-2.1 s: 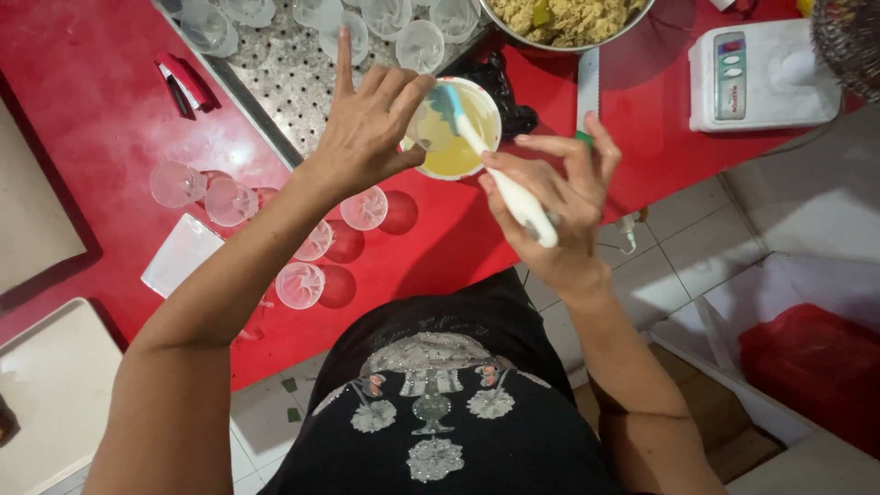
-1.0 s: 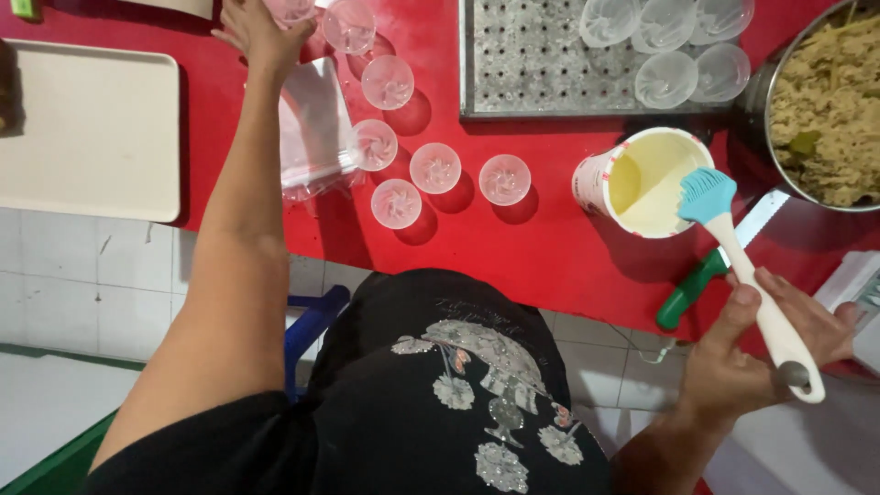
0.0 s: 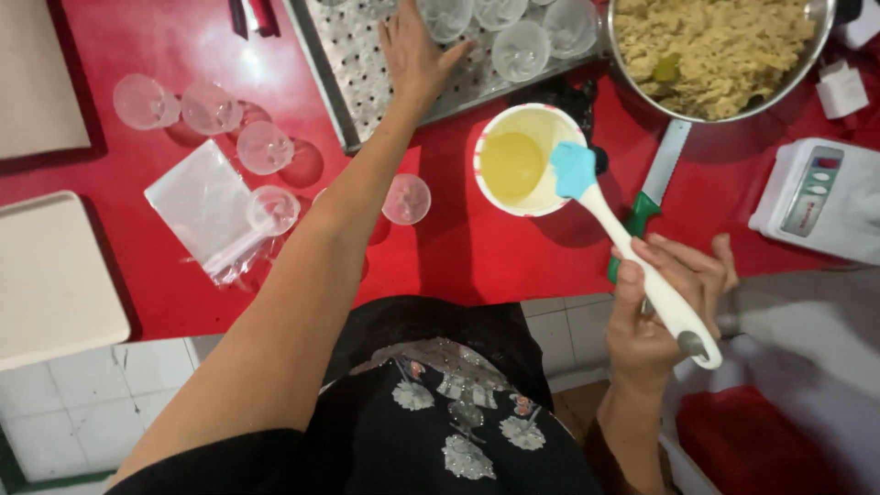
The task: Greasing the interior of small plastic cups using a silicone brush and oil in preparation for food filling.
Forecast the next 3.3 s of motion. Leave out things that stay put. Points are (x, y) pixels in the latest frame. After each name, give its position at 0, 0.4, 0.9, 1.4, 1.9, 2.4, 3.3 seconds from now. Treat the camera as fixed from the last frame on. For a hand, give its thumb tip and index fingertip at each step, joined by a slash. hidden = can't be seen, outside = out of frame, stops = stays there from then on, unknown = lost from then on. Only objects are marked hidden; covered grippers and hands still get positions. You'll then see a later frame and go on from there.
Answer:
white silicone brush with blue head: (633, 254) (635, 253) (588, 226) (589, 249) (590, 245) (590, 252) (552, 240)
small clear plastic cup: (444, 15) (459, 44) (556, 163) (559, 175) (552, 174) (547, 189) (519, 180)
left hand: (474, 42)/outside (450, 69)/(434, 1) (501, 129)/(534, 79) (500, 139)/(546, 90) (493, 138)/(533, 90) (514, 162)/(531, 105) (499, 170)/(510, 112)
right hand: (633, 261)/(639, 250) (635, 264)/(638, 248) (571, 234)/(582, 219) (572, 262)/(585, 242) (570, 257)/(586, 239) (584, 256)/(594, 241) (533, 243)/(548, 230)

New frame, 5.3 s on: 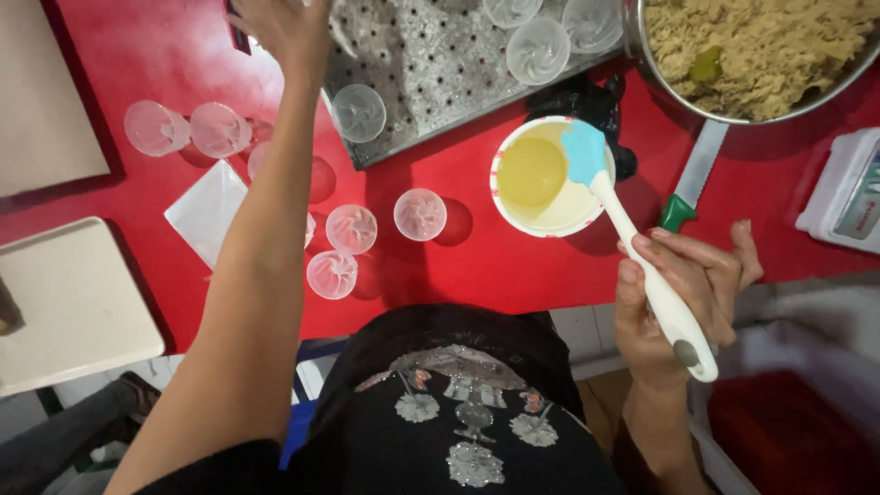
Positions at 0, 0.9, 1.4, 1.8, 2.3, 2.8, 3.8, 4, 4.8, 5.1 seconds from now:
white silicone brush with blue head: (638, 250) (607, 328) (612, 317) (652, 318) (642, 308) (615, 300) (596, 291) (604, 280) (642, 274) (642, 262)
small clear plastic cup: hidden (554, 211) (559, 198) (547, 190) (548, 188) (538, 180) (520, 180) (522, 170) (324, 38) (341, 66)
right hand: (632, 256)/(638, 246) (581, 326)/(595, 328) (583, 315)/(608, 311) (639, 314)/(652, 304) (627, 307)/(637, 292) (598, 307)/(616, 286) (588, 295)/(596, 274) (584, 290)/(594, 273) (639, 279)/(647, 268) (641, 269)/(644, 260)

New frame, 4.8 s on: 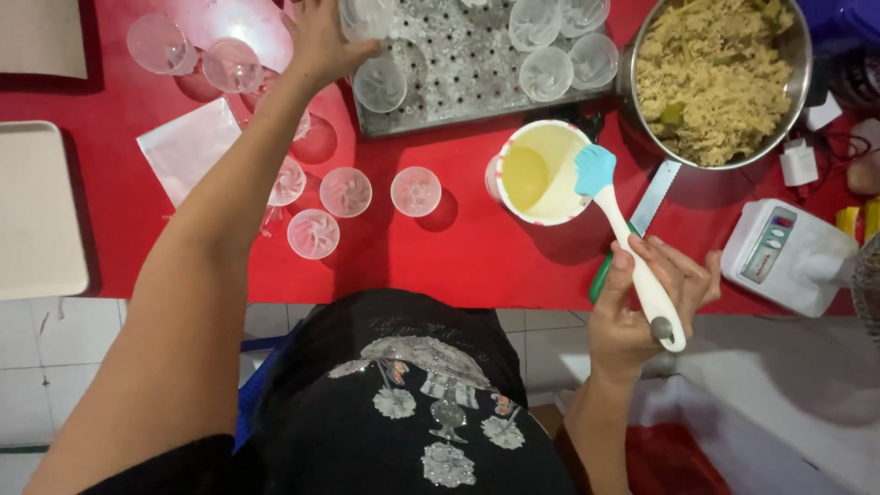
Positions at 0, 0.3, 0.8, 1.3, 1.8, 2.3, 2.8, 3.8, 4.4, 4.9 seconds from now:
white silicone brush with blue head: (630, 247) (631, 237) (629, 235) (625, 232) (646, 270) (595, 259) (627, 275) (625, 278) (631, 279) (620, 266)
small clear plastic cup: (366, 16) (375, 44) (379, 50) stops
small clear plastic cup: hidden hidden hidden hidden (485, 40) (564, 171) (570, 171) (558, 176) (551, 164) (547, 160)
left hand: (381, 47)/outside (388, 81)/(358, 30) unknown
right hand: (628, 249)/(633, 244) (631, 241)/(631, 238) (630, 237)/(631, 233) (623, 239)/(629, 236) (645, 290)/(645, 277) (580, 265)/(597, 261) (618, 276)/(627, 263) (609, 277)/(621, 266) (626, 279)/(628, 263) (603, 275)/(610, 261)

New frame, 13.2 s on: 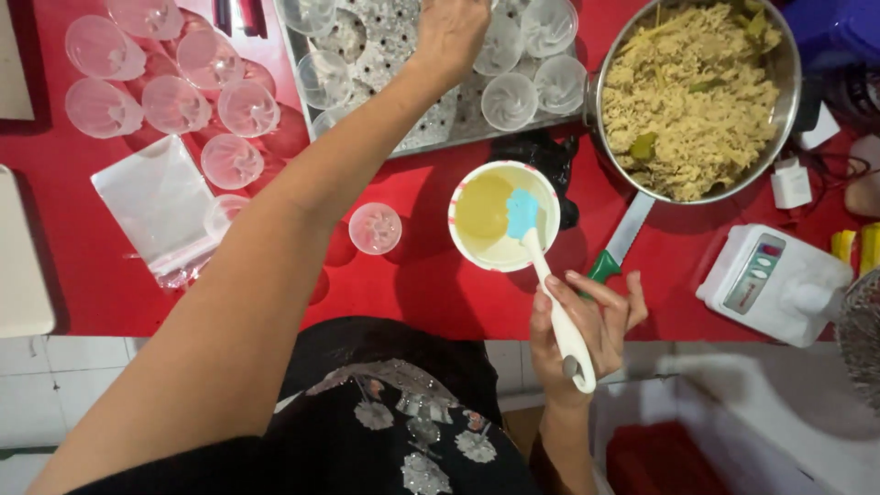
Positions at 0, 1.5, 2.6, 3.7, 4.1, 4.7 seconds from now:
white silicone brush with blue head: (550, 289) (549, 294) (534, 292) (496, 269) (486, 270) (501, 270)
pair of clear plastic cups: (535, 94) (535, 94) (535, 94) (527, 52) (513, 49) (260, 196)
small clear plastic cup: (495, 44) (133, 152) (87, 143) (87, 143) (87, 143) hidden
left hand: (453, 22)/(479, 3) (149, 169)/(141, 166) (160, 147)/(115, 83) (495, 265)/(503, 252) (486, 258)/(493, 252) (490, 260)/(503, 250)
right hand: (545, 292)/(549, 285) (547, 299)/(560, 295) (523, 290)/(534, 283) (512, 74)/(530, 37) (517, 54)/(524, 48) (259, 203)/(257, 192)

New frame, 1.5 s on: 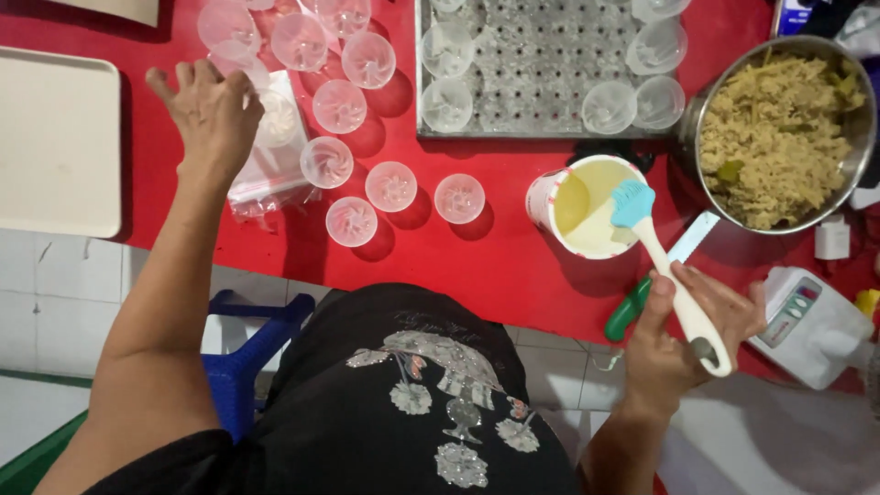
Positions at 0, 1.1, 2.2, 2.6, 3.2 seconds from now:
white silicone brush with blue head: (670, 275) (658, 270) (593, 253) (585, 252) (590, 257)
pair of clear plastic cups: (634, 106) (634, 106) (626, 71) (615, 64) (382, 142)
small clear plastic cup: (242, 80) (208, 59) (208, 59) (208, 59) hidden
left hand: (251, 100)/(245, 95) (292, 76)/(280, 4) (590, 250)/(605, 238) (585, 241)/(596, 237) (580, 247)/(597, 238)
right hand: (671, 278)/(678, 278) (648, 267)/(658, 262) (608, 87)/(632, 57) (620, 69)/(625, 66) (384, 147)/(383, 137)

